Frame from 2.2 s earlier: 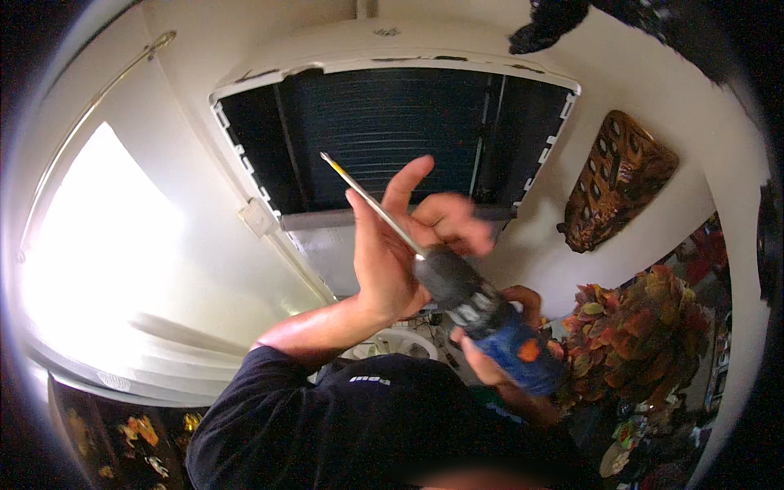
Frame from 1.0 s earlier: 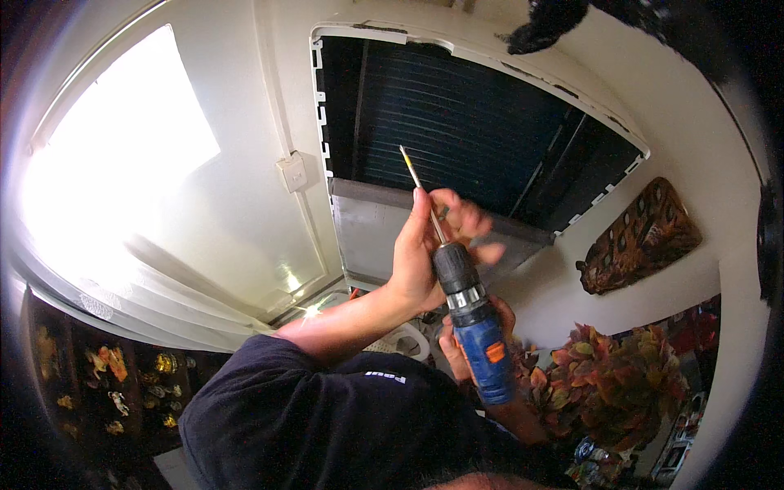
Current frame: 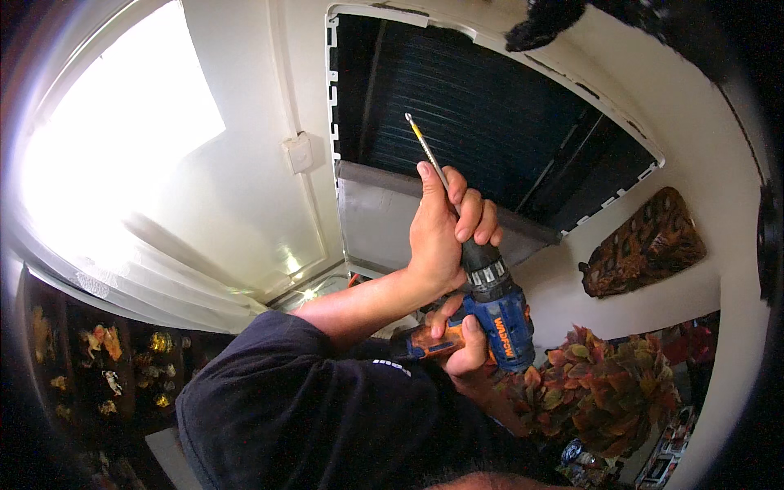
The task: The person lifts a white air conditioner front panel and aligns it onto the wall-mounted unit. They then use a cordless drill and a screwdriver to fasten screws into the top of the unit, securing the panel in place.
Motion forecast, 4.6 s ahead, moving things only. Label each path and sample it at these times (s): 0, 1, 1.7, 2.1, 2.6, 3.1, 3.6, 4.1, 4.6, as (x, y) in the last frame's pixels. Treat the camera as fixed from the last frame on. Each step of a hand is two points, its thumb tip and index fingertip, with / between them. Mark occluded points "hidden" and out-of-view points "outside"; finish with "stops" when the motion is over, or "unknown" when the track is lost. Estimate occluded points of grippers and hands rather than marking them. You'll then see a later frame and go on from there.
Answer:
blue and orange cordless drill: (496, 316) (364, 346) (361, 345) (372, 343) (372, 343) hidden hidden hidden hidden
long screwdriver bit with yellow band: (431, 157) hidden (323, 359) (369, 325) (650, 375) (724, 287) (715, 267) (687, 232) (675, 227)
left hand: (418, 164)/(460, 191) (320, 362)/(322, 365) (319, 359)/(318, 360) (371, 332)/(371, 337) (396, 224)/(428, 164) (473, 331)/(490, 307) (501, 277)/(519, 244) (494, 15)/(499, 12) (499, 20)/(498, 19)
right hand: (471, 317)/(449, 310) (353, 350)/(353, 352) (355, 360)/(359, 349) (363, 348)/(370, 331) (594, 323)/(593, 316) (742, 333)/(742, 316) (735, 326)/(733, 302) (690, 240)/(675, 223) (670, 240)/(657, 226)

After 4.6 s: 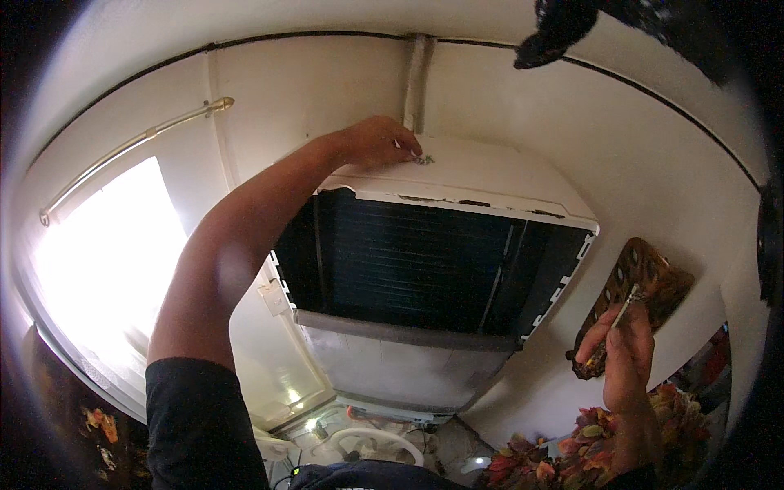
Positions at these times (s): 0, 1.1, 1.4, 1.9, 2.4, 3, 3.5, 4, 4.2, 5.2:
long screwdriver bit with yellow band: (622, 310) (377, 103) (293, 96) (270, 98) (273, 101) (283, 107) (282, 115) (285, 120) (284, 117) (277, 120)
small metal screw: (415, 156) (323, 143) (273, 149) (253, 148) (264, 145) (268, 151) (269, 158) (268, 164) stops
left hand: (412, 156)/(414, 153) (322, 136)/(334, 142) (273, 147)/(290, 149) (254, 149)/(273, 149) (270, 155)/(280, 155) (272, 153)/(285, 143) (273, 157)/(284, 147) (272, 161)/(283, 149) stops
right hand: (616, 330)/(602, 317) (375, 89)/(394, 60) (288, 86)/(309, 44) (262, 89)/(278, 51) (265, 104)/(274, 70) (276, 104)/(288, 72) (276, 113)/(282, 80) (281, 118)/(286, 86) (281, 119)/(285, 86) (273, 117)/(277, 90)

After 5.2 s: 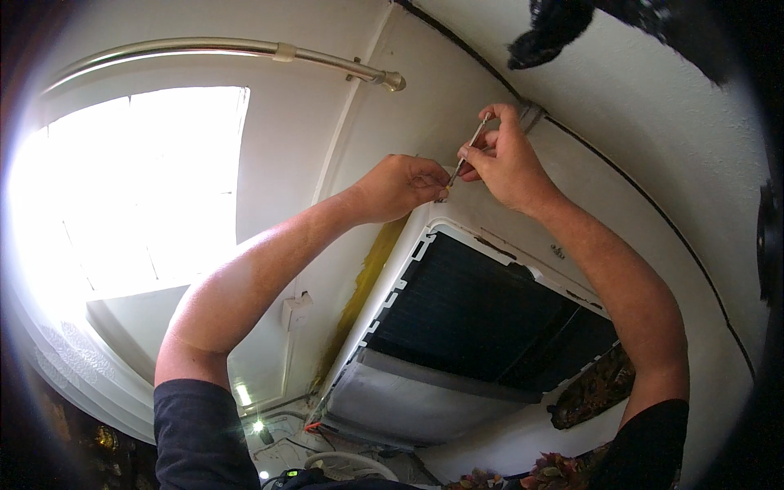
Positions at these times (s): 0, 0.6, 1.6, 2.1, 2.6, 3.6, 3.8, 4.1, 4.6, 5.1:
long screwdriver bit with yellow band: (467, 151) (462, 153) (462, 159) (459, 159) (471, 137) (651, 292) (664, 288) (672, 290) (671, 293) (665, 286)
small metal screw: hidden hidden hidden hidden hidden hidden (607, 249) (636, 291) (647, 299) (644, 301)
left hand: (444, 195)/(444, 187) (466, 179)/(459, 181) (462, 166)/(460, 172) (468, 165)/(461, 167) (483, 147)/(478, 148) (554, 225)/(547, 223) (603, 237)/(594, 244) (634, 280)/(625, 283) (645, 295)/(634, 295) (641, 297)/(636, 295)
right hand: (468, 147)/(480, 118) (466, 136)/(477, 133) (459, 132)/(484, 141) (461, 137)/(481, 141) (475, 109)/(485, 113) (669, 283)/(668, 277) (686, 284)/(682, 276) (693, 284)/(688, 275) (687, 286)/(684, 284) (678, 275)/(675, 274)

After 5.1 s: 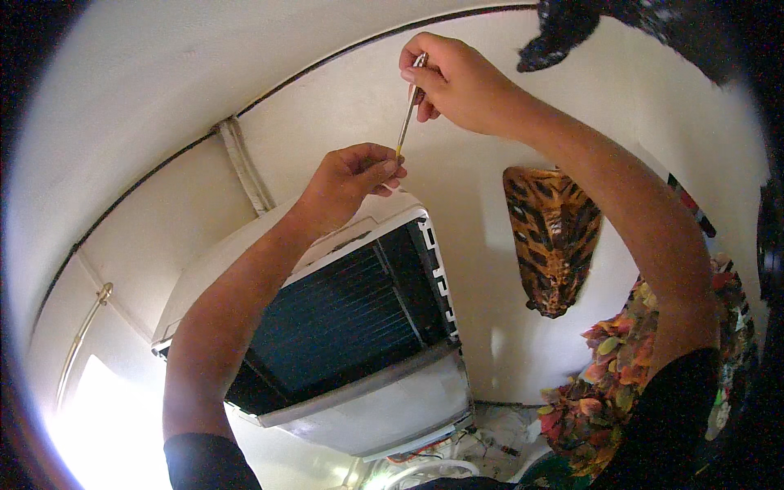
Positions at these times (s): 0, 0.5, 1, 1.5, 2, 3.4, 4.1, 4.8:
long screwdriver bit with yellow band: (409, 108) (398, 132) (392, 145) stops
small metal screw: (397, 165) (403, 179) (402, 189) stops
left hand: (393, 163)/(399, 162) (403, 179)/(402, 175) (401, 184)/(398, 184) (402, 176)/(401, 182) (401, 170)/(404, 178) (406, 168)/(407, 178) (401, 163)/(404, 169) (403, 162)/(409, 163)
right hand: (405, 74)/(408, 76) (383, 102)/(388, 99) (374, 121)/(380, 118) (368, 132)/(377, 126) (375, 132)/(393, 123) unknown

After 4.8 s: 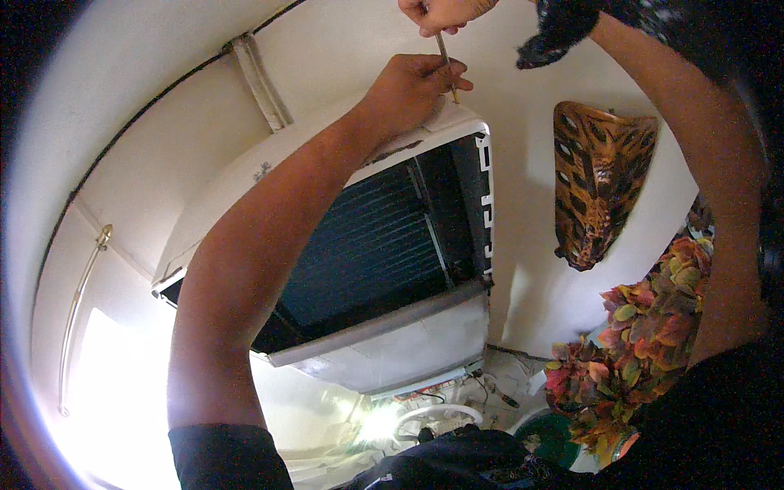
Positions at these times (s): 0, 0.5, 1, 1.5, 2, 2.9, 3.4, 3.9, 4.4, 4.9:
long screwdriver bit with yellow band: (443, 56) (445, 56) (457, 56) (394, 53) (340, 75) (196, 92) (170, 106) (171, 113) (184, 115) (177, 125)
small metal screw: hidden hidden hidden hidden (267, 165) (183, 133) (157, 145) (162, 150) (180, 149) (179, 153)
left hand: (455, 72)/(460, 77) (454, 74)/(451, 81) (331, 98)/(330, 104) (266, 164)/(264, 167) (266, 161)/(266, 164) (170, 138)/(188, 125) (147, 151)/(162, 137) (163, 150)/(177, 139) (174, 155)/(186, 147) (173, 155)/(185, 148)

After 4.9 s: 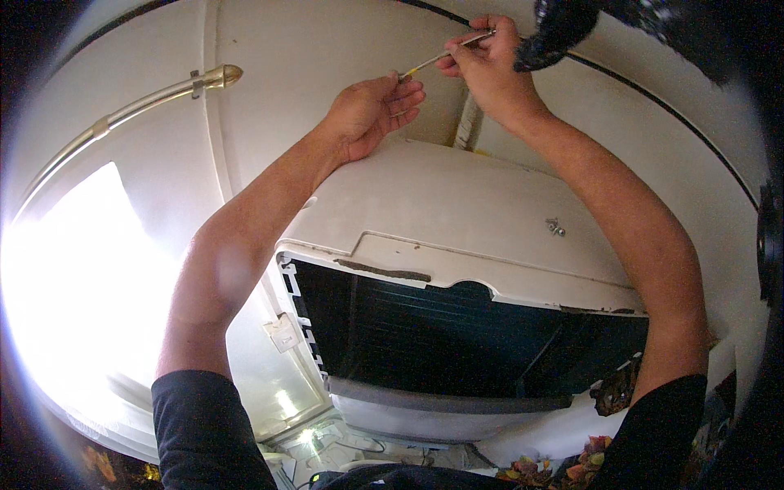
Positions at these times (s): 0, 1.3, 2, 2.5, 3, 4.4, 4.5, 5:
long screwdriver bit with yellow band: (446, 54) (418, 102) (420, 104) (411, 99) stops
small metal screw: (399, 78) (409, 137) hidden hidden hidden hidden hidden hidden
left hand: (391, 73)/(410, 80) (409, 132)/(395, 138) (421, 130)/(412, 136) (420, 119)/(413, 137) (420, 121)/(413, 139) (415, 119)/(409, 129) (413, 117)/(407, 127) (413, 117)/(405, 118)
right hand: (454, 42)/(470, 27) (424, 85)/(419, 63) (417, 96)/(435, 84) (394, 83)/(432, 83) (403, 90)/(424, 82) (402, 90)/(430, 92) stops

